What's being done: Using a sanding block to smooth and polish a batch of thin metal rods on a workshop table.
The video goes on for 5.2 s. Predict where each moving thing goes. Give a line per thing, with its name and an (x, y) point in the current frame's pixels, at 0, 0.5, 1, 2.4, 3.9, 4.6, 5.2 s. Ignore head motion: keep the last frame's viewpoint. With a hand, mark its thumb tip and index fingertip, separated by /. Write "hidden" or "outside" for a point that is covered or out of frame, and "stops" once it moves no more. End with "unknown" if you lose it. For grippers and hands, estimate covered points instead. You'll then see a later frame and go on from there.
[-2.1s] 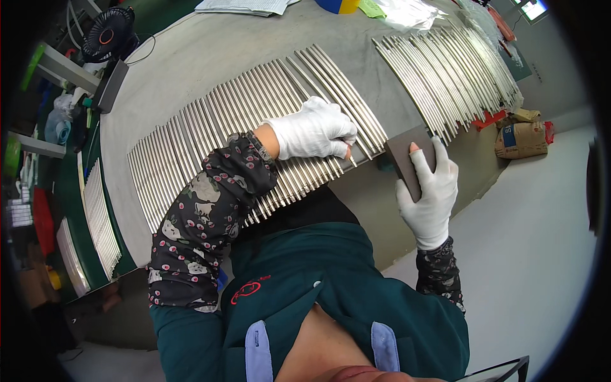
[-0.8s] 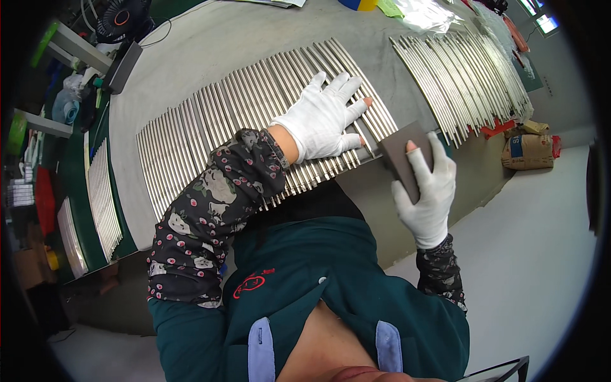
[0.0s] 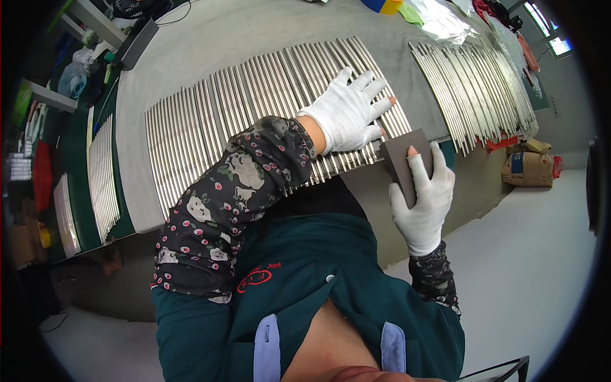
dark sanding block: (410, 165) (415, 175) (378, 176) (393, 173) (286, 217) (360, 174) (266, 198)
large bunch of metal rods: (224, 134) (224, 134) (240, 139) (233, 147) (246, 138) (239, 141) (241, 132)
left hand: (378, 127)/(387, 95) (356, 134)/(376, 77) (328, 139)/(338, 97) (264, 153)/(278, 90) (297, 145)/(303, 98) (208, 149)/(205, 91) (259, 130)/(269, 93)
right hand: (398, 185)/(412, 151) (404, 196)/(418, 161) (371, 197)/(380, 160) (388, 196)/(396, 156) (310, 235)/(288, 204) (366, 200)/(360, 156) (297, 218)/(268, 182)

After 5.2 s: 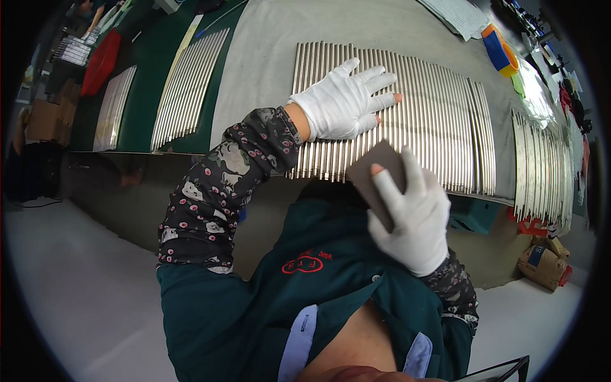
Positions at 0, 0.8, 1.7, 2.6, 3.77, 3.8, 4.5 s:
dark sanding block: (380, 181) (518, 127) (523, 131) stops
large bunch of metal rods: (355, 113) (353, 123) (358, 131) (354, 143) (356, 147) (361, 147) (392, 16)
left hand: (373, 119)/(395, 92) (355, 132)/(379, 101) (347, 86)/(345, 56) (331, 87)/(328, 66) (337, 177)/(387, 180) (351, 177)/(400, 186) (411, 61)/outside
right hand: (380, 212)/(378, 168) (508, 129)/(522, 127) (368, 105)/(379, 62) (344, 105)/(360, 68) (371, 209)/(353, 204) (365, 210)/(349, 204) outside/(405, 56)

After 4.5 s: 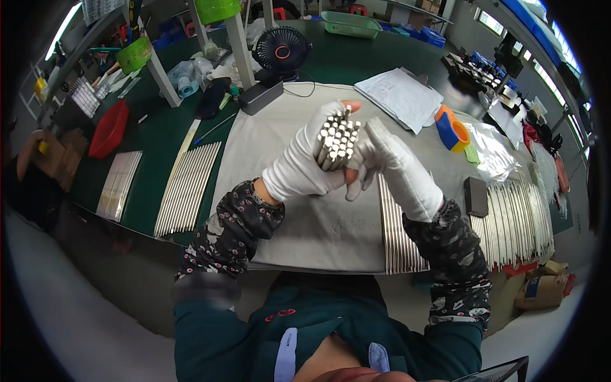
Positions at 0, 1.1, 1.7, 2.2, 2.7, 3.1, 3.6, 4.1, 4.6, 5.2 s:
large bunch of metal rods: (336, 143) (332, 191) (310, 220) (304, 222) (304, 214) stops
small bunch of metal rods: (406, 224) (406, 224) (406, 224) (406, 224) (411, 222) (400, 225) (395, 230) (423, 225) (405, 165) (387, 218)
left hand: (353, 176)/(353, 105) (343, 150)/(343, 156) (309, 188)/(294, 161) (277, 214)/(269, 183) (373, 249)/(410, 226) (378, 268)/(436, 245) (373, 275)/(415, 250) (438, 243)/(440, 234) (426, 178)/(422, 158) (389, 245)/(401, 198)
right hand: (371, 115)/(347, 174) (318, 211)/(318, 207) (320, 235)/(350, 246) (357, 233)/(368, 237) (443, 228)/(451, 234) (410, 246)/(419, 248) (413, 275)/(383, 285) (489, 243)/(436, 255) (373, 218)/(380, 185) (378, 255)/(383, 237)

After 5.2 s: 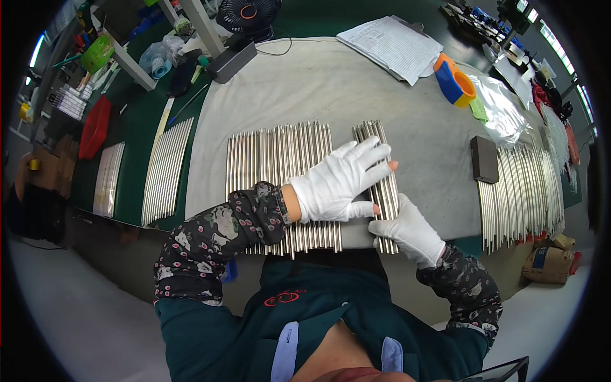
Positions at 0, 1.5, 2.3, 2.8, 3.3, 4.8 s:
small bunch of metal rods: (378, 186) (390, 191) (397, 186) (390, 178) (400, 180) (402, 186)
left hand: (380, 217)/(394, 162) (358, 229)/(364, 164) (292, 236)/(303, 192) (301, 239)/(310, 189) (276, 238)/(284, 182) (259, 264)/(255, 207)
right hand: (371, 226)/(377, 205) (396, 207)/(405, 163) (412, 203)/(411, 160) (339, 257)/(313, 207) (290, 272)/(267, 216) (382, 235)/(394, 180)

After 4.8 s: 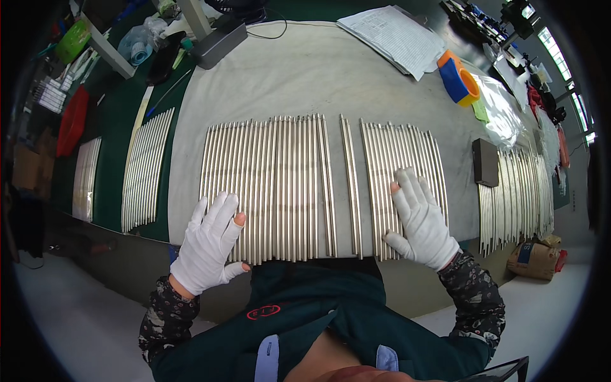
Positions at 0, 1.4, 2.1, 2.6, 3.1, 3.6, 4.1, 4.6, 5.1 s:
large bunch of metal rods: (269, 187) (277, 187) (290, 186) (291, 187) (294, 187) (295, 187) (293, 186) (291, 188) (281, 189)
small bunch of metal rods: (407, 188) (383, 192) (386, 194) (383, 192) (385, 190) (387, 191) (388, 192) (391, 186) (391, 186)
left hand: (253, 271)/(247, 209) (359, 276)/(380, 230) (368, 271)/(390, 215) (377, 257)/(397, 211) (387, 262)/(407, 214) (391, 263)/(413, 215) (392, 268)/(417, 218) (342, 272)/(370, 203) (352, 263)/(374, 204)
right hand: (383, 239)/(397, 181) (388, 272)/(395, 220) (386, 263)/(403, 211) (404, 256)/(427, 214) (403, 254)/(423, 218) (407, 253)/(427, 219) (411, 247)/(430, 217) (413, 246)/(432, 214) (417, 243)/(436, 213)

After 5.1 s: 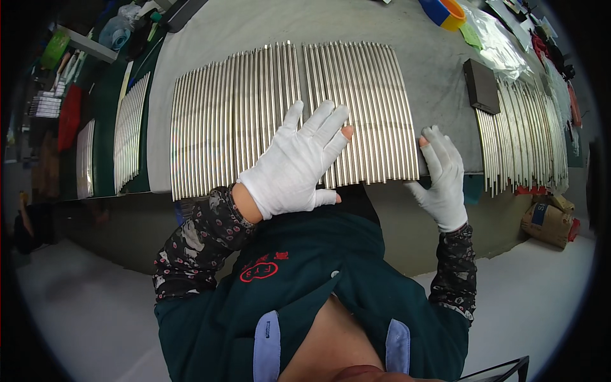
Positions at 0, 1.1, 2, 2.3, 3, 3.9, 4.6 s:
large bunch of metal rods: (243, 121) (243, 120) (239, 125) (229, 130) (235, 125) (237, 127) (240, 127)
left hand: (332, 198)/(346, 127) (295, 204)/(305, 114) (268, 160)/(265, 100) (226, 158)/(222, 91) (262, 191)/(276, 128) (250, 198)/(267, 137) (244, 208)/(263, 147)
right hand: (410, 178)/(423, 137) (418, 177)/(427, 139) (422, 173)/(427, 137) (427, 172)/(428, 138) (428, 173)/(433, 140) (380, 175)/(379, 115) (346, 179)/(333, 115)

